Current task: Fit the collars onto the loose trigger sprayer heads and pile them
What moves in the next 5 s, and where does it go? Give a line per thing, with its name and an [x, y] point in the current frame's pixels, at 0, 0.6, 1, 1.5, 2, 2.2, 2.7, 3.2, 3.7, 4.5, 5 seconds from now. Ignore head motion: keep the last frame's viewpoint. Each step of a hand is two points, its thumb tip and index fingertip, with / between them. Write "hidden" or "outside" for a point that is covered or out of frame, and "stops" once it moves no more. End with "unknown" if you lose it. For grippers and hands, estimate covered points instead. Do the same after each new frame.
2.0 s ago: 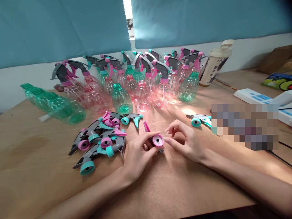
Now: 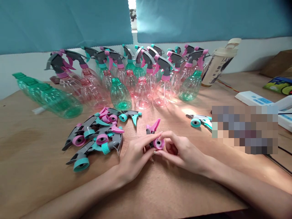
small white gasket disc: [159, 143] hidden hidden hidden [161, 148] [168, 145] [161, 141] [159, 143] stops
left hand: [155, 149]/[162, 137] [159, 150]/[164, 139] [157, 150]/[163, 138] [156, 150]/[161, 137] [159, 154]/[165, 142] [155, 146]/[159, 135] [159, 151]/[161, 138] stops
right hand: [160, 153]/[158, 142] [159, 153]/[160, 148] [162, 146]/[158, 144] [163, 150]/[157, 144] [166, 148]/[161, 150] [172, 142]/[168, 144] [166, 144]/[163, 146] [166, 142]/[167, 146] [165, 148]/[163, 145] [163, 150]/[162, 144] [163, 150]/[160, 144]

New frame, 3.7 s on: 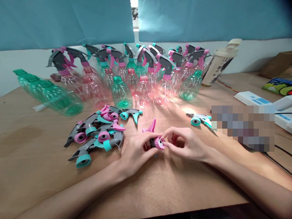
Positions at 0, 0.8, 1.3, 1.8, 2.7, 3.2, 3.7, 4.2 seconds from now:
right hand: [165, 145]/[164, 142] [164, 147]/[162, 141] [164, 147]/[161, 141] [163, 146]/[158, 142] [160, 145]/[155, 145] [163, 144]/[158, 143] [164, 145]/[158, 141] [167, 145]/[162, 143]

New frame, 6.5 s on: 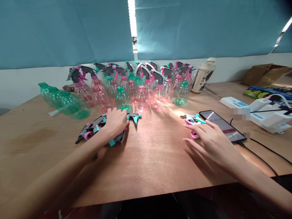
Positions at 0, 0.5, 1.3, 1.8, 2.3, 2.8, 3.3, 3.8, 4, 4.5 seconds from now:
teal and grey trigger sprayer head: [132, 117] [146, 130] [147, 142] [142, 134] [146, 137] stops
small white gasket disc: hidden [146, 126] [147, 135] [141, 130] [145, 134] [143, 132] [145, 133] [146, 135] hidden hidden
left hand: [128, 119]/[126, 116] [148, 131]/[148, 119] [148, 141]/[149, 132] [144, 132]/[143, 125] [144, 137]/[147, 129] [142, 135]/[145, 126] [142, 136]/[147, 128] stops
right hand: [187, 139]/[185, 128] [153, 156]/[148, 119] [147, 156]/[135, 140] [153, 130]/[151, 124] [146, 142]/[147, 133] [144, 147]/[144, 131] [146, 141]/[146, 133] [146, 141]/[147, 135] [148, 139]/[146, 135] [148, 137]/[145, 138]

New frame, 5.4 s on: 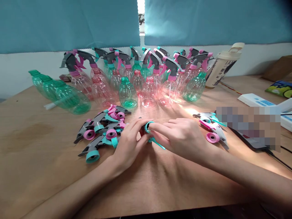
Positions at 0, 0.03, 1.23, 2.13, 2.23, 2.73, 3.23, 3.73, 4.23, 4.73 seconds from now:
teal and grey trigger sprayer head: [150, 131] [150, 131] [154, 135] [160, 146] [158, 145] [161, 149] stops
small white gasket disc: hidden hidden hidden [172, 137] [171, 141] [164, 134] [164, 141] [162, 143] stops
left hand: [150, 132]/[152, 124] [150, 131]/[151, 124] [154, 134]/[153, 127] [161, 147]/[161, 139] [160, 146]/[160, 138] [164, 151]/[162, 140] [161, 149]/[162, 139] stops
right hand: [156, 130]/[154, 131] [156, 130]/[154, 131] [161, 130]/[162, 137] [174, 138]/[180, 141] [171, 139]/[174, 139] [163, 136]/[164, 137] [163, 140]/[166, 141] [163, 135]/[162, 134] [170, 138]/[172, 143] [165, 139]/[173, 144]

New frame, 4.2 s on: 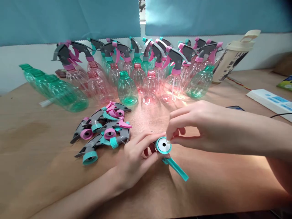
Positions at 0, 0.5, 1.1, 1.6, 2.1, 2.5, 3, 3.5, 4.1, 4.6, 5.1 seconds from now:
teal and grey trigger sprayer head: [165, 152] [164, 153] [162, 151] [163, 154] [162, 155] [159, 150] [163, 139] [194, 116] [199, 126] [201, 124] [201, 124]
small white gasket disc: [164, 145] [162, 145] [160, 141] [162, 144] [161, 146] [164, 141] [166, 135] hidden hidden hidden hidden
left hand: [163, 151]/[167, 138] [163, 151]/[165, 139] [164, 149]/[166, 138] [165, 151]/[165, 140] [165, 154]/[164, 141] [163, 147]/[160, 137] [169, 144]/[173, 122] [206, 119]/[201, 113] [203, 132]/[207, 128] [108, 130]/[117, 127] [106, 136]/[116, 134]
right hand: [175, 140]/[176, 146] [169, 141]/[178, 146] [169, 140]/[177, 145] [166, 140]/[173, 145] [167, 144]/[174, 147] [165, 138]/[172, 147] [208, 149]/[195, 141] outside/[270, 145] [233, 153]/[218, 143] [153, 135]/[150, 134] [159, 124]/[156, 123]

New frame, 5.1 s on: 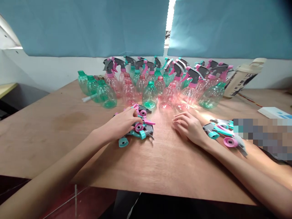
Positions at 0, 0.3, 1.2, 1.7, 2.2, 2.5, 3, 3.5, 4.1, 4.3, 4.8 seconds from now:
pink and grey trigger sprayer head: [140, 125] [140, 115] [178, 133] [176, 132] [175, 133] [174, 132] [175, 132] [175, 131] [179, 133] stops
left hand: [136, 126]/[142, 125] [140, 122]/[141, 118] [178, 142]/[181, 134] [179, 139]/[179, 133] [175, 139]/[178, 132] [175, 139]/[179, 130] [174, 138]/[179, 129] [173, 136]/[178, 129] [174, 138]/[180, 132] [173, 137]/[180, 132] [176, 139]/[182, 134]
right hand: [177, 123]/[174, 122] [185, 115]/[185, 114] [190, 117]/[187, 122] [189, 131]/[180, 134] [187, 133]/[177, 132] [180, 140]/[175, 131] [176, 143]/[176, 131] [175, 143]/[176, 129] [177, 146]/[178, 132] [178, 145]/[177, 131] [177, 142]/[176, 137]

